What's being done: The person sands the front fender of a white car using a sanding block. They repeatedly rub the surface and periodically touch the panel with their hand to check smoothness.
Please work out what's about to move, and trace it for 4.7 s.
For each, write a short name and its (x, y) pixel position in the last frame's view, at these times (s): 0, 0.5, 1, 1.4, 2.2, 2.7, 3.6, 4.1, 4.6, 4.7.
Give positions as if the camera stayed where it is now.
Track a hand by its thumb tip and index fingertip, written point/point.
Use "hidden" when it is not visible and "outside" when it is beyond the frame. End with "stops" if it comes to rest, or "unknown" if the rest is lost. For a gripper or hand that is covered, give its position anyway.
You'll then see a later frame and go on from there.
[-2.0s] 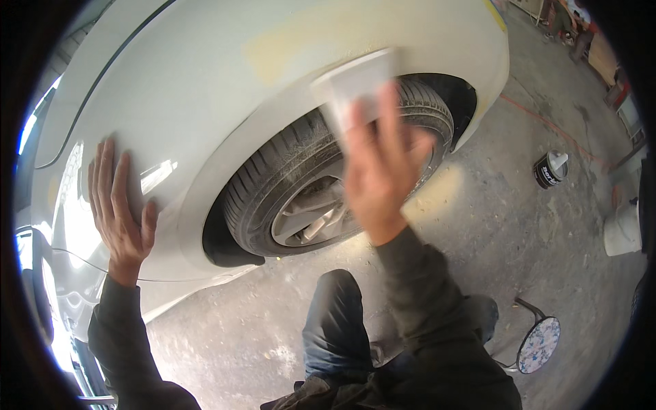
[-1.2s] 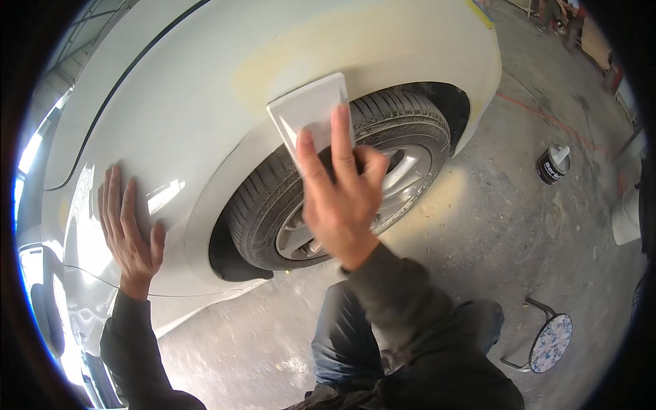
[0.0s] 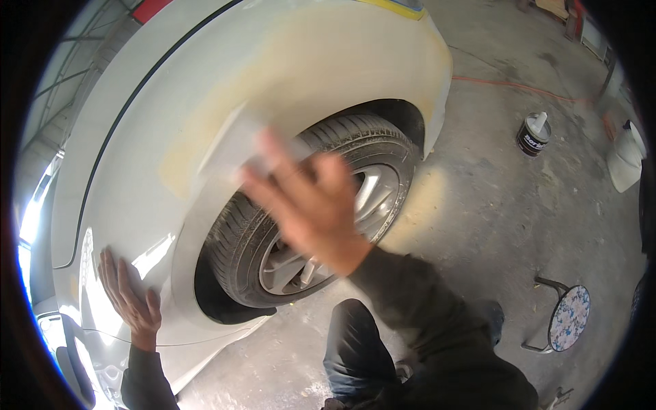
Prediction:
white sanding block with black handle: (275, 174) (374, 113) (405, 111) (409, 114) (416, 110) (388, 110) (374, 112) (322, 137) (299, 159) (288, 168)
right hand: (284, 179)/(253, 152) (358, 131)/(347, 92) (388, 113)/(394, 80) (404, 114)/(412, 82) (398, 109)/(408, 78) (368, 117)/(374, 81) (362, 122)/(374, 83) (312, 143)/(313, 106) (289, 170)/(281, 132) (284, 180)/(262, 150)

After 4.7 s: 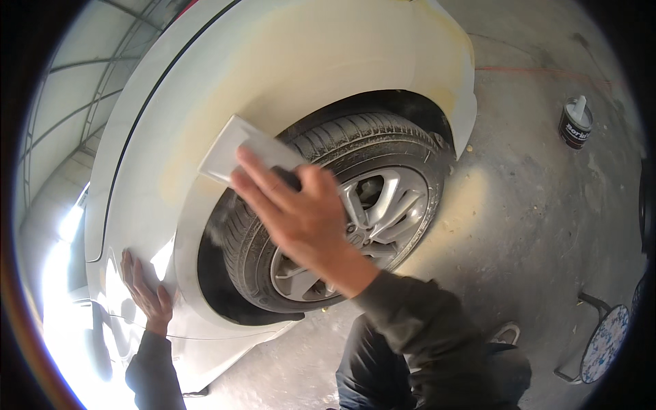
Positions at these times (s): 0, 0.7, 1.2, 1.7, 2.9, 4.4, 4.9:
white sanding block with black handle: (275, 176) (352, 131) (325, 125) (336, 121) (402, 137) (368, 102) (396, 89)
right hand: (276, 188)/(242, 160) (343, 138)/(330, 97) (314, 135)/(311, 95) (326, 128)/(316, 94) (400, 123)/(400, 98) (361, 108)/(347, 71) (387, 77)/(379, 48)

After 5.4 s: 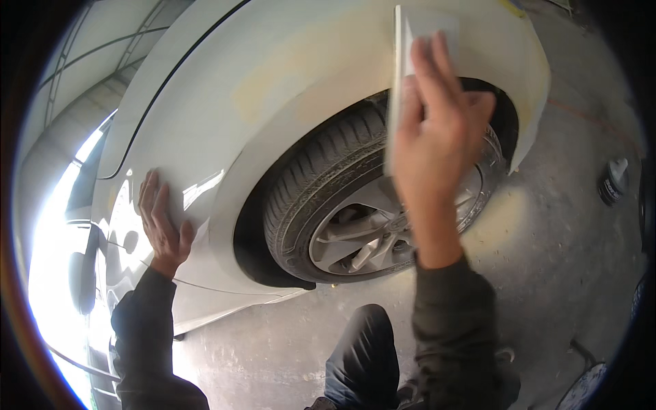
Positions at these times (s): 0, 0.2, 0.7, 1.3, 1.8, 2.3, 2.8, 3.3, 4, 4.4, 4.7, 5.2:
white sanding block with black handle: (420, 90) (319, 171) (353, 143) (467, 112) (484, 109) (494, 109) (484, 130) (493, 108) (459, 84) (463, 89) (384, 110) (378, 114)
right hand: (387, 97)/(384, 58) (304, 171)/(288, 142) (340, 147)/(325, 107) (458, 117)/(467, 84) (476, 111)/(484, 80) (490, 96)/(500, 74) (484, 114)/(493, 92) (484, 94)/(495, 69) (461, 90)/(465, 51) (471, 92)/(478, 56) (370, 119)/(375, 71) (376, 116)/(376, 72)

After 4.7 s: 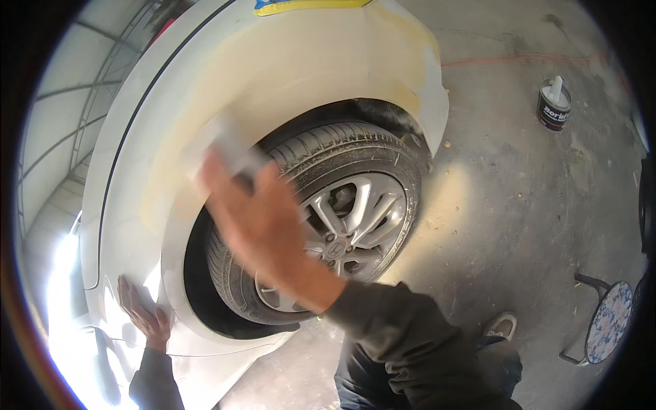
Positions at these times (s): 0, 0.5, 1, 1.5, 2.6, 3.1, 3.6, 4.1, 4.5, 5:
white sanding block with black handle: (244, 179) (239, 186) (238, 198) (268, 164) (271, 164) (432, 122) (481, 171) (463, 220) (475, 212) (455, 229)
right hand: (240, 189)/(220, 155) (243, 186)/(221, 156) (241, 204)/(214, 172) (262, 169)/(242, 137) (256, 167)/(249, 130) (428, 107)/(431, 87) (483, 146)/(486, 124) (470, 193)/(466, 185) (473, 191)/(470, 180) (453, 209)/(450, 195)

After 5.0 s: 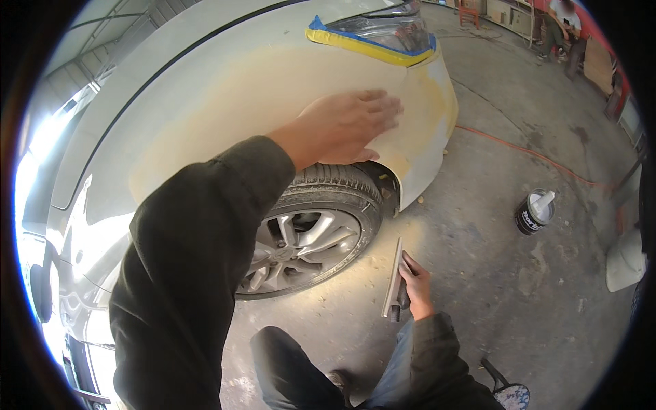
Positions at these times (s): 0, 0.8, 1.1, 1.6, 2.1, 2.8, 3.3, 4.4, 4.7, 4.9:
white sanding block with black handle: (396, 281) (407, 279) (412, 284) (413, 286) (418, 286) (359, 203) (227, 180) (406, 251) (387, 314) (363, 358)
left hand: (372, 149)/(398, 108) (368, 133)/(358, 76) (282, 183)/(320, 135) (319, 144)/(360, 121) (173, 199)/(185, 156) (159, 218)/(150, 181) (154, 228)/(146, 193) (212, 198)/(223, 146) (315, 187)/(365, 160) (321, 196)/(356, 169)
right hand: (402, 264)/(405, 251) (408, 260)/(411, 249) (413, 268)/(416, 256) (413, 269)/(416, 257) (430, 271)/(421, 268) (365, 207)/(370, 164) (245, 208)/(220, 172) (411, 244)/(423, 227) (395, 309)/(408, 293) (374, 351)/(389, 334)

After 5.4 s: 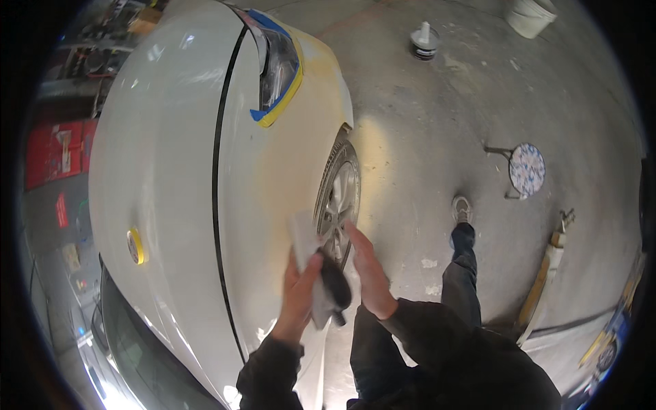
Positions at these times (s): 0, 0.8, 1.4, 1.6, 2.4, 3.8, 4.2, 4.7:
white sanding block with black handle: (318, 272) (252, 335) (251, 353) (256, 346) (316, 218) (316, 198) (329, 172) (312, 193)
left hand: (314, 257)/(312, 238) (248, 348)/(257, 309) (242, 361)/(243, 319) (249, 355)/(251, 316) (183, 173)/(180, 139) (159, 170)/(156, 139) (161, 170)/(156, 139) (158, 175)/(151, 144)
right hand: (346, 253)/(345, 224) (307, 149)/(332, 139) (286, 252)/(314, 220) (285, 283)/(310, 254) (318, 221)/(328, 200) (316, 195)/(322, 177) (327, 172)/(332, 158) (318, 182)/(324, 165)

